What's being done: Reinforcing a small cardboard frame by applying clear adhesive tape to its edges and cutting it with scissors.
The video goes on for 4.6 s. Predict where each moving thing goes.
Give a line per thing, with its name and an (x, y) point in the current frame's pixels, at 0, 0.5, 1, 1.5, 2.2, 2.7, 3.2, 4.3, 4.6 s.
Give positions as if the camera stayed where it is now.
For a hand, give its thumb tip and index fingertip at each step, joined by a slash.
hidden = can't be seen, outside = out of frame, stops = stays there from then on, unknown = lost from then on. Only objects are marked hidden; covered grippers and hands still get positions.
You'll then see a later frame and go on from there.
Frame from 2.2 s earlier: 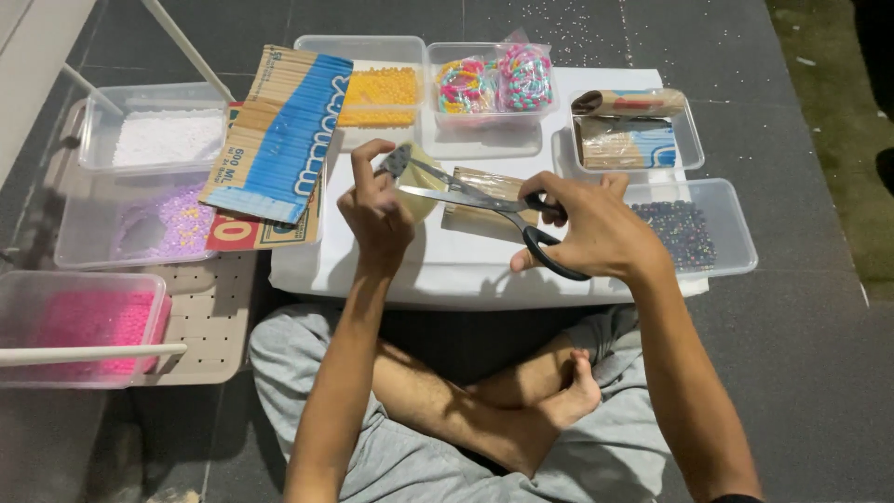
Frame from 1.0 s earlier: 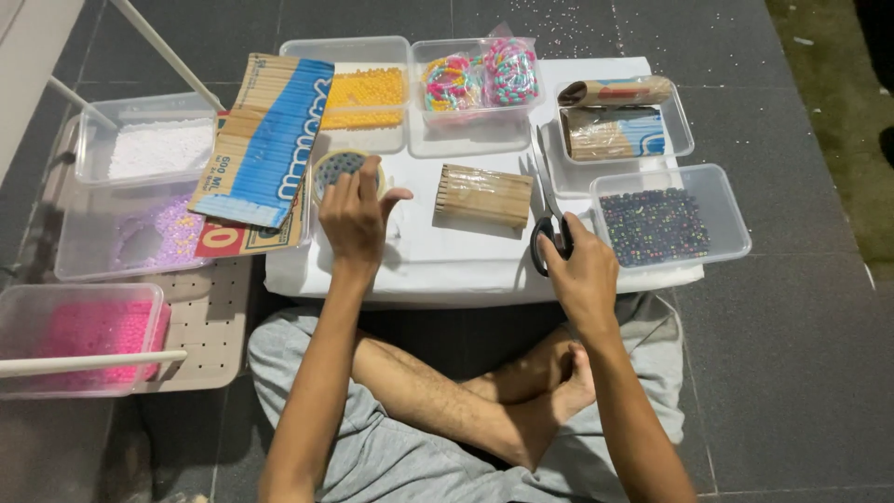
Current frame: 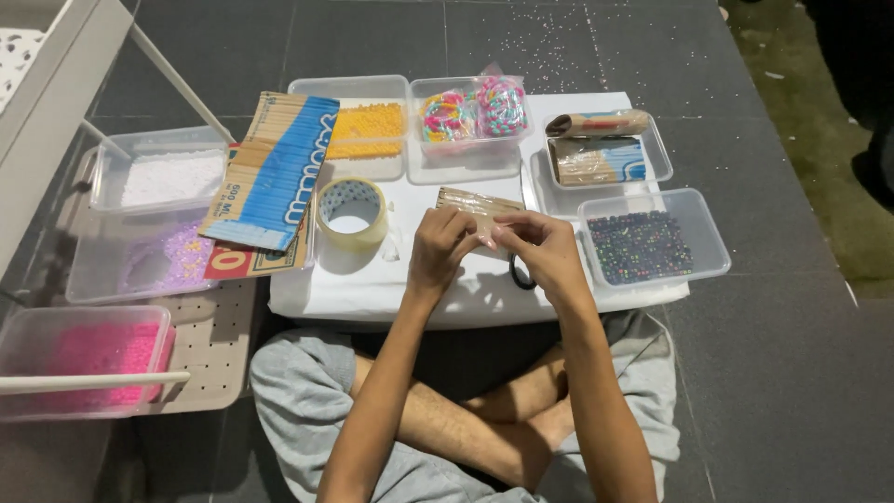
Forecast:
small brown cardboard frame: (481, 208) (474, 215) (471, 212) (469, 205) (463, 204) (456, 207) (461, 205) (461, 201) (473, 187)
left hand: (496, 238)/(471, 233) (496, 245)/(481, 195) (456, 220)/(422, 170) (458, 222)/(458, 188) (465, 220)/(452, 190) (462, 220)/(440, 182) (461, 222)/(442, 182) (448, 221)/(451, 213) (453, 246)/(473, 210)
right hand: (493, 235)/(495, 218) (521, 208)/(522, 195) (512, 205)/(515, 192) (497, 201)/(498, 191) (478, 192)/(477, 184) (461, 194)/(463, 184) (463, 192)/(468, 187) (459, 217)/(446, 194) (477, 219)/(453, 182)

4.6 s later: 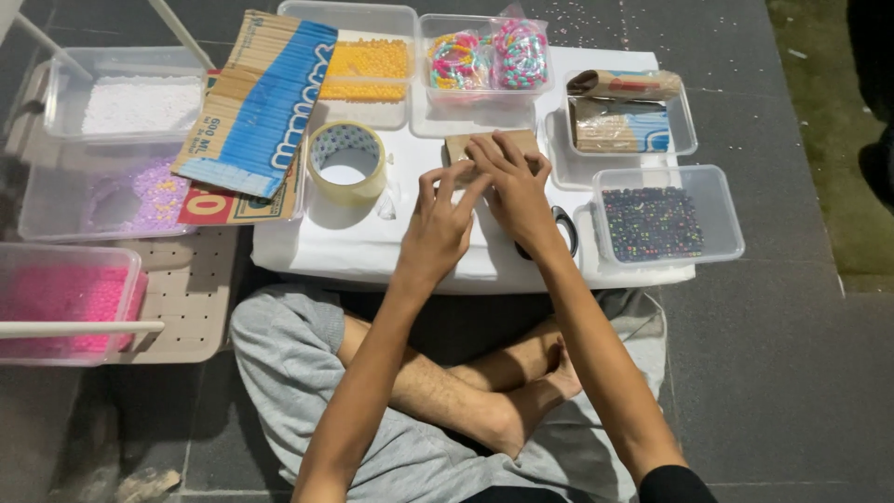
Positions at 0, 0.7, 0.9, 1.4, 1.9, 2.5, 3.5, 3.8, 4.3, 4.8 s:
black-handled scissors: (559, 224) (559, 224) (559, 224) (559, 224) (559, 224) (559, 224) (559, 224) (559, 224) (559, 224) (539, 212)
roll of clear tape: (346, 162) (382, 157) (427, 183) (421, 188) (419, 179) (416, 188) (421, 207) (415, 198) (424, 200) (423, 190)
left hand: (461, 213)/(488, 177) (382, 183)/(381, 128) (430, 198)/(426, 155) (418, 184)/(422, 172) (417, 184)/(417, 179) (408, 158)/(406, 167) (439, 184)/(445, 159) (411, 134)/(426, 129) (436, 133)/(435, 126) (438, 140)/(441, 122)
right hand: (488, 186)/(467, 143) (423, 245)/(430, 205) (423, 226)/(430, 187) (413, 219)/(421, 226) (417, 205)/(416, 215) (410, 227)/(414, 224) (416, 238)/(420, 234) (413, 234)/(416, 232) (467, 242)/(478, 211) (515, 245)/(549, 217)

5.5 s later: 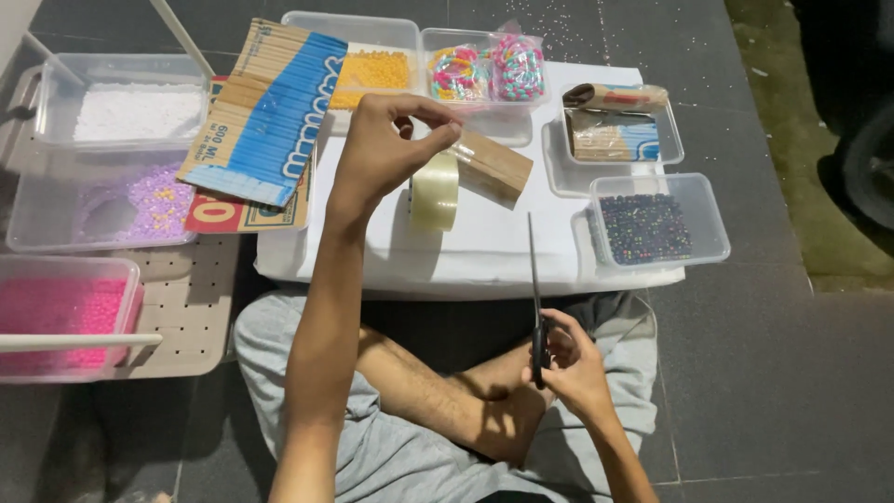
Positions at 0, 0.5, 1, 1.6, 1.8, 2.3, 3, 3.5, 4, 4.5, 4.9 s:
black-handled scissors: (538, 314) (566, 200) (544, 168) (550, 157) (528, 157) (514, 186) (565, 197) (614, 216) (626, 210) (669, 223) (655, 227)
roll of clear tape: (434, 193) (439, 195) (439, 194) (440, 190) (418, 176) (421, 159) (401, 194) (391, 206) (363, 175) (365, 177) (361, 182)
left hand: (457, 133)/(457, 126) (462, 138)/(458, 124) (465, 142)/(462, 125) (448, 135)/(456, 119) (389, 85)/(395, 81) (390, 196)/(374, 161) (369, 231)/(395, 177) (327, 244)/(380, 197) (422, 183)/(387, 167) (456, 198)/(411, 155) (513, 187)/(496, 151)
right hand: (523, 379)/(541, 314) (556, 266)/(577, 196) (516, 218)/(539, 164) (515, 207)/(534, 161) (515, 200)/(527, 151) (480, 225)/(496, 193) (495, 239)/(515, 196) (525, 199)/(526, 174) (520, 235)/(542, 200) (545, 253)/(564, 228) (534, 245)/(555, 230)

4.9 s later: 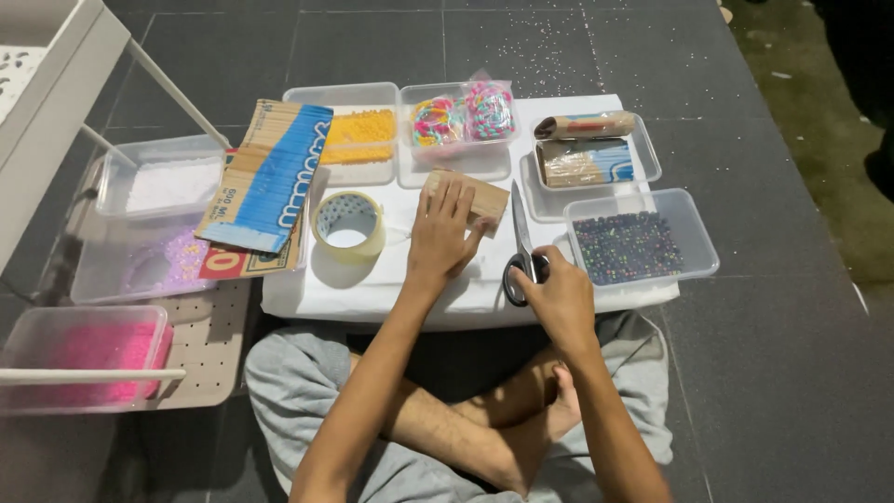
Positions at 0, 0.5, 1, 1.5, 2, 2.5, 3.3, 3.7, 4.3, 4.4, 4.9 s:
black-handled scissors: (524, 247) (489, 257) stops
small brown cardboard frame: (467, 201) (458, 206) (455, 207) (444, 202) (431, 205) (431, 206) (437, 200) (435, 202) (433, 206) stops
left hand: (491, 219)/(472, 188) (488, 215)/(466, 218) (487, 224)/(478, 233) (472, 240)/(417, 185) (444, 215)/(422, 193) (442, 218)/(438, 210) (443, 213)/(439, 216) stops
right hand: (513, 273)/(536, 257) (518, 216)/(522, 230) (487, 198)/(486, 195) (446, 191)/(452, 180) (429, 197)/(436, 190) (430, 197)/(441, 193) (441, 196)/(438, 190) (442, 198)/(442, 192) stops

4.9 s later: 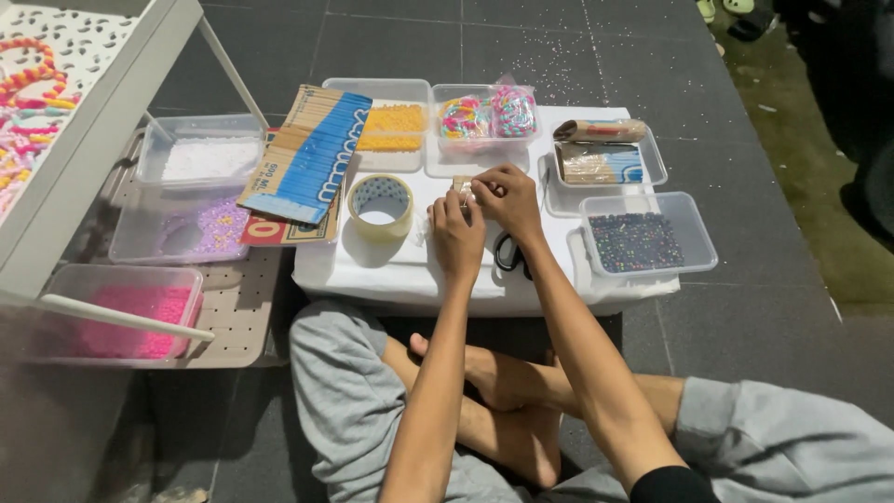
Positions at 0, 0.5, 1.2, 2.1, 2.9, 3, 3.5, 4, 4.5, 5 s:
black-handled scissors: (508, 245) (508, 245) (508, 245) (508, 245) (508, 245) (508, 245) (508, 245) (525, 231) (528, 232) (536, 222)
roll of clear tape: (380, 207) (380, 207) (380, 207) (415, 203) (435, 202) (436, 203) (440, 202) (441, 197) stops
small brown cardboard frame: (467, 189) (466, 188) (473, 197) (492, 188) stops
left hand: (471, 201)/(467, 204) (472, 202)/(470, 203) (473, 225)/(486, 201) (419, 178)/(426, 171) (427, 164)/(433, 164) (425, 155)/(433, 153) (443, 174)/(444, 162) (442, 158)/(444, 155) (438, 148)/(441, 144) (441, 149)/(441, 143)
right hand: (473, 185)/(474, 180) (469, 186)/(467, 176) (494, 182)/(480, 157) (468, 189)/(458, 168) (439, 240)/(447, 229) (441, 242)/(446, 230) (450, 239)/(445, 221) (511, 238)/(524, 238) (517, 255)/(548, 265) (536, 251)/(558, 253)

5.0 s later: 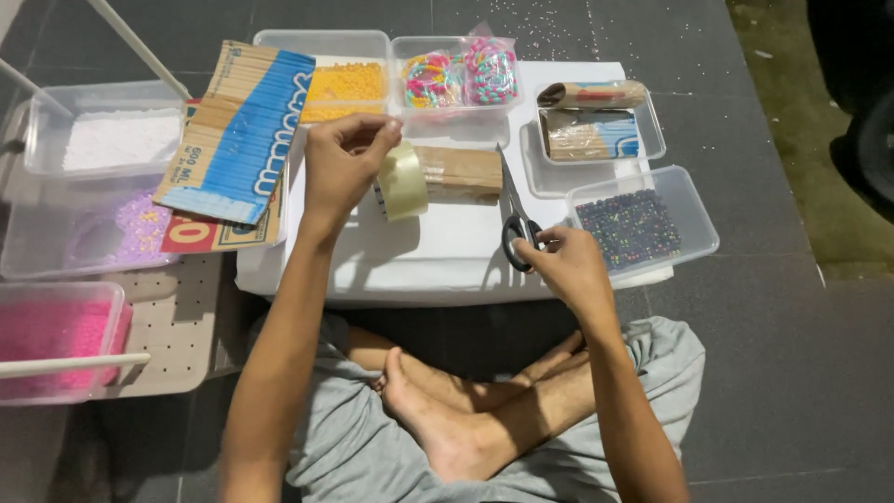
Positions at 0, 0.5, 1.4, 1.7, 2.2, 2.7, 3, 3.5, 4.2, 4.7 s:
black-handled scissors: (515, 212) (528, 221) (560, 175) (539, 191) (502, 179) (484, 168) (480, 164) (467, 147) (531, 206) (519, 206)
roll of clear tape: (401, 182) (399, 185) (399, 184) (404, 187) (413, 203) (403, 191) (390, 189) (390, 190) (384, 171) (342, 174)
left hand: (397, 129)/(397, 121) (400, 135)/(400, 128) (402, 146)/(402, 142) (410, 142)/(408, 141) (427, 153)/(419, 144) (417, 148)/(408, 147) (411, 135)/(403, 137) (363, 105)/(360, 106) (351, 140)/(346, 123) (400, 186)/(358, 149)
right hand: (515, 245)/(540, 243) (489, 269)/(510, 260) (525, 227)/(548, 201) (527, 263)/(573, 216) (514, 251)/(545, 197) (488, 216)/(540, 185) (474, 226)/(529, 186) (459, 207)/(518, 152) (505, 247)/(533, 270) (510, 236)/(532, 256)

